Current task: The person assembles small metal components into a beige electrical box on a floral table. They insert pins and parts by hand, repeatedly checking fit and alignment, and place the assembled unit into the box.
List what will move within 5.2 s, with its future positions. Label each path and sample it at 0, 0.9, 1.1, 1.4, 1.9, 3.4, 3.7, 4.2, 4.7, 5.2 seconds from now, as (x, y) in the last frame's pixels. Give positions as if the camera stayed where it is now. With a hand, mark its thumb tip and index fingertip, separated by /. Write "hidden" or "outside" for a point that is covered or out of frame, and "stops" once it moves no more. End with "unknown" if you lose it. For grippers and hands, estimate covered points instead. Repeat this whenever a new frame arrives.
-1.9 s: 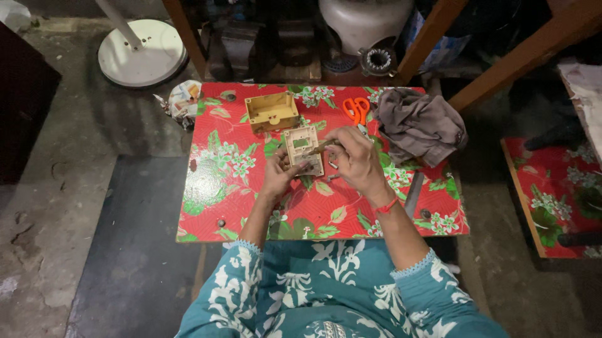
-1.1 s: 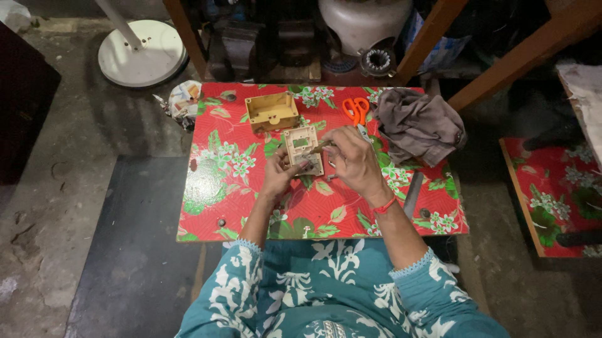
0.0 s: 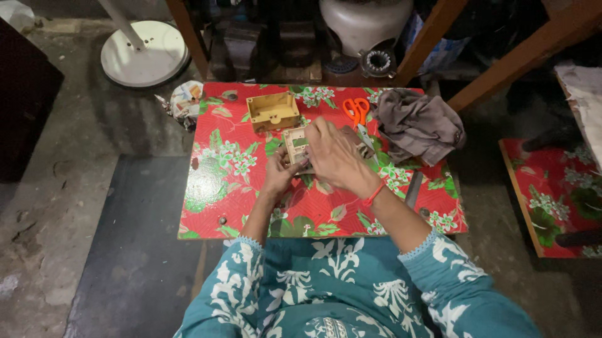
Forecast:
beige electrical box faceplate: (299, 149) (302, 149) (302, 150) (299, 149) (302, 149) (285, 132) (295, 139) (311, 147) (311, 147) (307, 146)
thin screwdriver: hidden (312, 148) (311, 147) (312, 147) (313, 147) (364, 155) (361, 157) (358, 165) (356, 164) hidden
left hand: (304, 161)/(297, 146) (303, 162)/(297, 145) (303, 161)/(296, 144) (303, 162)/(296, 144) (303, 161)/(297, 144) (289, 143)/(278, 132) (294, 153)/(288, 142) (305, 162)/(302, 147) (306, 163)/(303, 147) (301, 159)/(297, 147)
right hand: (311, 149)/(313, 136) (317, 142)/(317, 131) (310, 137)/(320, 132) (311, 141)/(317, 135) (309, 134)/(323, 132) (362, 159)/(369, 154) (357, 164)/(365, 158) (314, 174)/(316, 149) (317, 175)/(314, 152) (318, 174)/(321, 147)

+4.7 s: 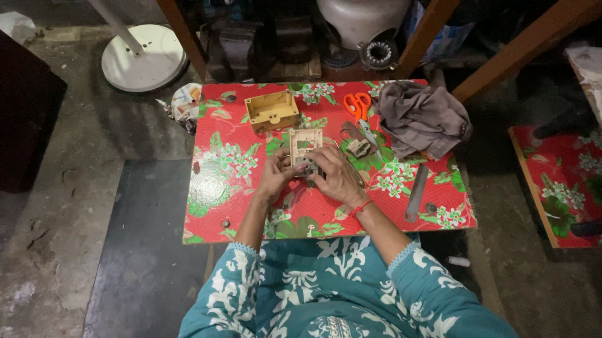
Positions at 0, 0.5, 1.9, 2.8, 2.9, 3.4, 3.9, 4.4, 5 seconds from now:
beige electrical box faceplate: (306, 150) (301, 149) (294, 145) (297, 148) stops
thin screwdriver: (350, 166) hidden hidden hidden hidden hidden hidden (366, 166) (366, 166)
left hand: (301, 166)/(298, 149) (297, 163)/(293, 150) (292, 158)/(286, 147) (296, 161)/(290, 146) stops
right hand: (312, 179)/(308, 155) (313, 177)/(315, 150) (349, 163)/(336, 160) (346, 161)/(334, 150) (348, 162)/(333, 148) (346, 158)/(344, 155) (348, 154)/(348, 152) (336, 161)/(332, 155) (320, 175)/(317, 167)

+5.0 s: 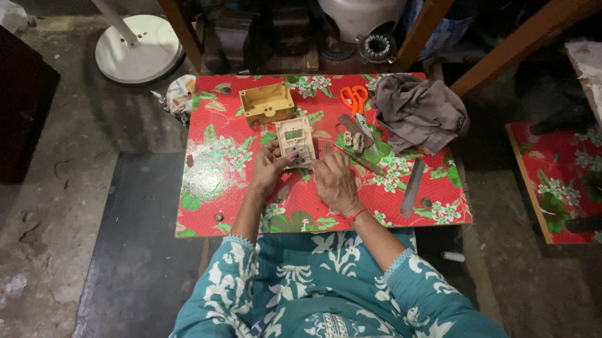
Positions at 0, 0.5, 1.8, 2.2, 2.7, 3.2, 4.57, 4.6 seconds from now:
small metal pin: hidden (308, 167) (311, 167) (314, 167) (305, 168) (345, 159) hidden hidden
right hand: (316, 170)/(313, 163) (313, 169)/(312, 163) (314, 169)/(314, 162) (320, 166)/(321, 162) (309, 169)/(309, 164) (351, 162)/(350, 157) (339, 163)/(342, 162) (339, 162)/(342, 161)

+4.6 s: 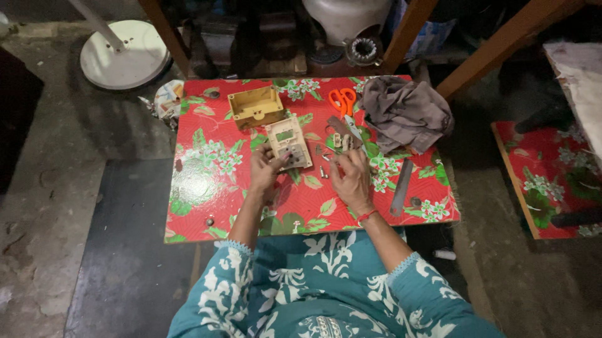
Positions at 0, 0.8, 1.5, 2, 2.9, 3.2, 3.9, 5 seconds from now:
thin screwdriver: (353, 160) (353, 160) (353, 160) (353, 160) (353, 160) (353, 160) (344, 157) (300, 158)
right hand: (331, 163)/(335, 161) (294, 161)/(297, 161) (296, 162)/(298, 160) (295, 163)/(297, 161) (298, 163)/(302, 162) (297, 165)/(302, 163) (338, 155)/(345, 150) (307, 158)/(309, 151)

